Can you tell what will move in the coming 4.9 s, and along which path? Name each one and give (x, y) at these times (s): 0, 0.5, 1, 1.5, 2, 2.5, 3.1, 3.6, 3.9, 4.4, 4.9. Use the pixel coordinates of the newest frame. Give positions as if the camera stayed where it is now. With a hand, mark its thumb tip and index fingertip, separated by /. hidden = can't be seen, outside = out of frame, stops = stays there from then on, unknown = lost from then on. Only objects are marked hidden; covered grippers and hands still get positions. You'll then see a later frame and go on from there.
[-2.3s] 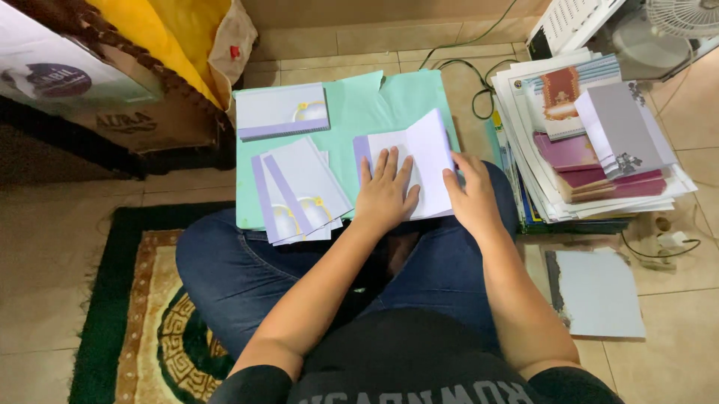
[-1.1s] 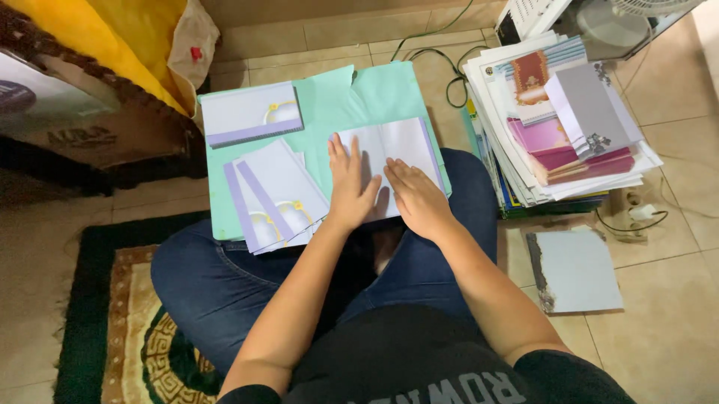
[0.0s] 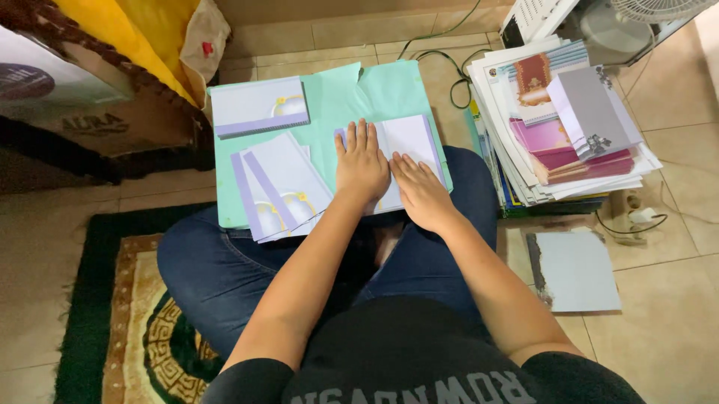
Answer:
lavender invitation card with gold ornament: (364, 172) (364, 172) (363, 171) (368, 171) (366, 172) (367, 172) (364, 170) (364, 165) (360, 166) (284, 182) (279, 186)
left hand: (379, 153)/(371, 127) (378, 154)/(370, 128) (378, 152)/(371, 127) (383, 142)/(383, 122) (376, 144)/(369, 123) (377, 145)/(368, 124) (385, 165)/(376, 140) (399, 204)/(394, 173) (386, 216)/(388, 192) (324, 197)/(329, 181) (389, 192)/(390, 167)
right hand: (402, 188)/(390, 162) (397, 165)/(384, 139) (393, 156)/(385, 130) (403, 190)/(395, 161) (391, 155)/(384, 129) (391, 154)/(384, 129) (397, 176)/(388, 150) (392, 124)/(388, 104) (385, 122)/(384, 110) (381, 124)/(383, 119) (371, 119)/(373, 115)

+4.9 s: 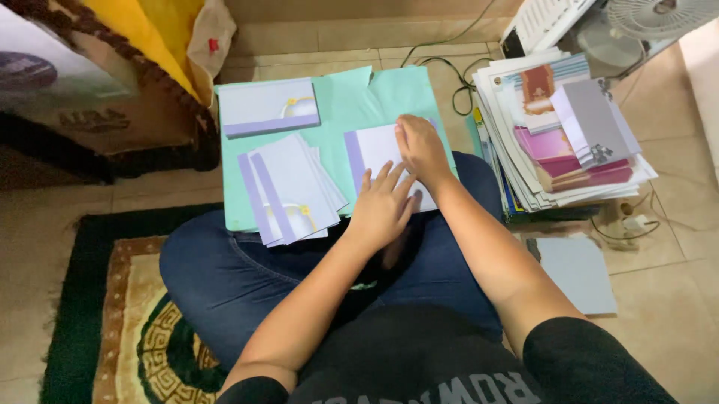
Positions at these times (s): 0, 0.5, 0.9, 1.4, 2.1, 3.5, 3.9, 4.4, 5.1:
lavender invitation card with gold ornament: (395, 168) (395, 168) (414, 177) (413, 175) (409, 177) (391, 183) stops
left hand: (414, 201)/(416, 176) (395, 183)/(373, 156) (417, 196)/(400, 168) (428, 168)/(418, 161) (431, 169)/(417, 164) (411, 166)/(408, 141) (412, 162)/(407, 137) (406, 164)/(400, 136) (411, 151)/(408, 131)
right hand: (394, 128)/(396, 124) (450, 158)/(458, 142) (445, 180)/(461, 165) (429, 192)/(436, 162) (482, 169)/(467, 155) (422, 184)/(413, 158) (422, 187)/(414, 160) (427, 202)/(412, 176) (425, 195)/(420, 167)

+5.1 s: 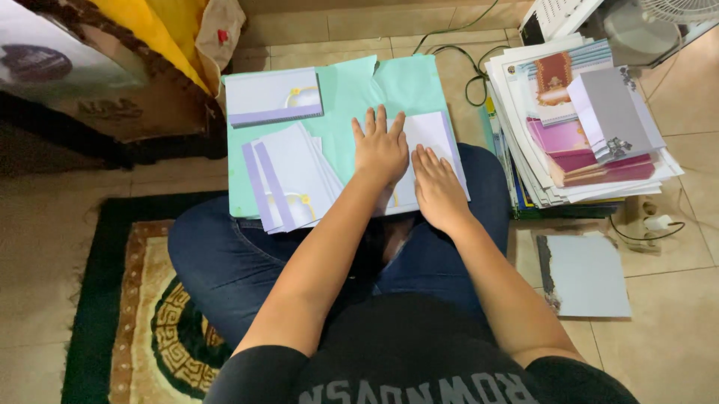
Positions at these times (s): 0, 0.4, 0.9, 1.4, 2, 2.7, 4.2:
lavender invitation card with gold ornament: (386, 167) (384, 166) (383, 166) (382, 168) (379, 167) (363, 170) (295, 173)
left hand: (403, 135)/(401, 114) (407, 156)/(407, 133) (405, 152)/(400, 126) (402, 160)/(395, 134) (402, 159)/(396, 134) (366, 215)/(385, 182) (409, 170)/(391, 140)
right hand: (418, 180)/(413, 152) (413, 153)/(410, 125) (416, 181)/(411, 153) (410, 164)/(405, 136) (405, 147)/(399, 122) (429, 167)/(415, 152) (431, 173)/(456, 139)

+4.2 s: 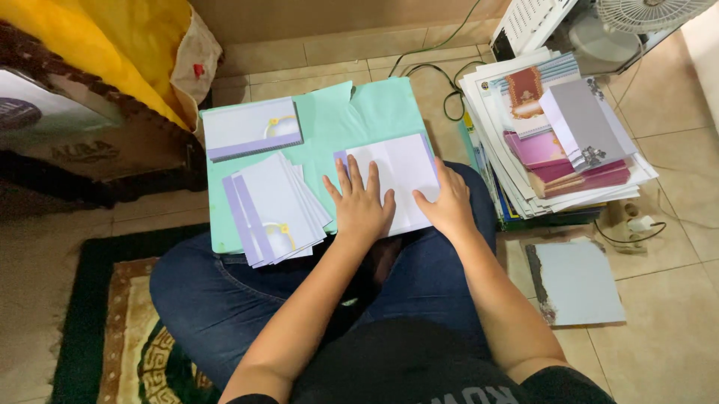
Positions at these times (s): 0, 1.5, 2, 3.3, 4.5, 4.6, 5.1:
lavender invitation card with gold ornament: (391, 186) (383, 179) (368, 190) (368, 191) stops
left hand: (392, 194)/(372, 165) (381, 177)/(380, 184) (385, 184)/(387, 158) (381, 172)/(374, 149) (381, 168)/(378, 144) stops
right hand: (414, 195)/(436, 159) (400, 185)/(393, 166) (404, 201)/(386, 175) (397, 188)/(380, 164) (398, 191)/(390, 166) (402, 203)/(394, 175) (396, 192)/(388, 167)

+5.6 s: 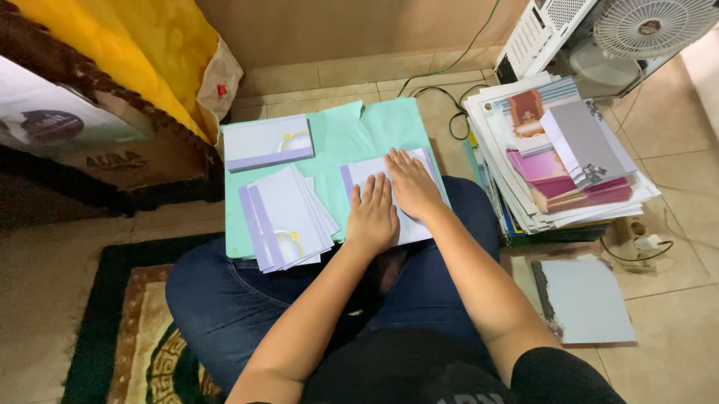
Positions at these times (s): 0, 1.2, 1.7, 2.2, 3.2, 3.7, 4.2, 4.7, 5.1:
lavender invitation card with gold ornament: (373, 203) (290, 213) stops
lavender invitation card with gold ornament: hidden (397, 198) (397, 198) (400, 194) (383, 196) (371, 206) stops
left hand: (394, 208)/(387, 182) (322, 245)/(331, 223) (408, 212)/(403, 186) (409, 210)/(398, 184) (381, 196)/(386, 196) (392, 205)/(390, 180) (387, 189)/(386, 164) (387, 189)/(382, 165) (385, 189)/(380, 165)
right hand: (395, 180)/(385, 157) (410, 213)/(410, 202) (409, 215)/(410, 202) (435, 212)/(447, 194) (404, 217)/(394, 197) (408, 229)/(395, 204) (406, 225)/(397, 199) (400, 203)/(387, 178) (402, 205)/(390, 180)

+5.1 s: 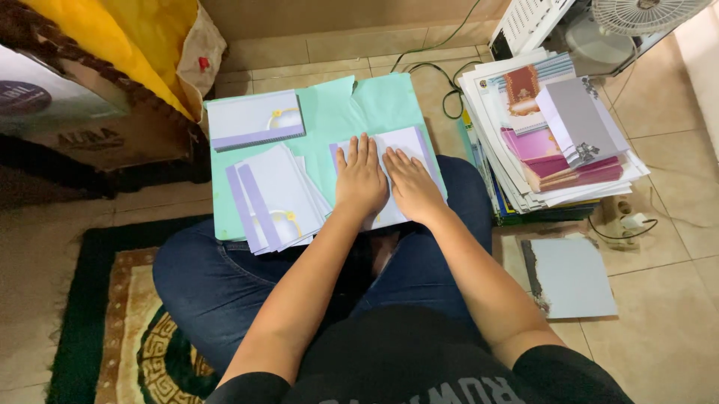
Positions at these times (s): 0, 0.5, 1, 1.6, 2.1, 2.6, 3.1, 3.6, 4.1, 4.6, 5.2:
lavender invitation card with gold ornament: (362, 185) (361, 186) (362, 185) (361, 186) (360, 185) (359, 185) (364, 186) (362, 182) (280, 175) (283, 197) (283, 197)
left hand: (378, 167)/(372, 142) (380, 167)/(376, 141) (382, 168)/(379, 142) (382, 185)/(374, 157) (381, 184)/(372, 156) (379, 182)/(372, 157) (383, 184)/(378, 159) (401, 237)/(400, 192) (294, 221)/(305, 186) (489, 302)/(490, 314) (391, 201)/(385, 174)
right hand: (395, 183)/(383, 157) (396, 191)/(386, 166) (397, 197)/(389, 172) (387, 173)/(376, 149) (388, 167)/(369, 144) (447, 253)/(412, 242) (488, 238)/(489, 269) (408, 157)/(399, 167) (396, 182)/(396, 187) (393, 175)/(399, 181) (395, 184)/(398, 183)

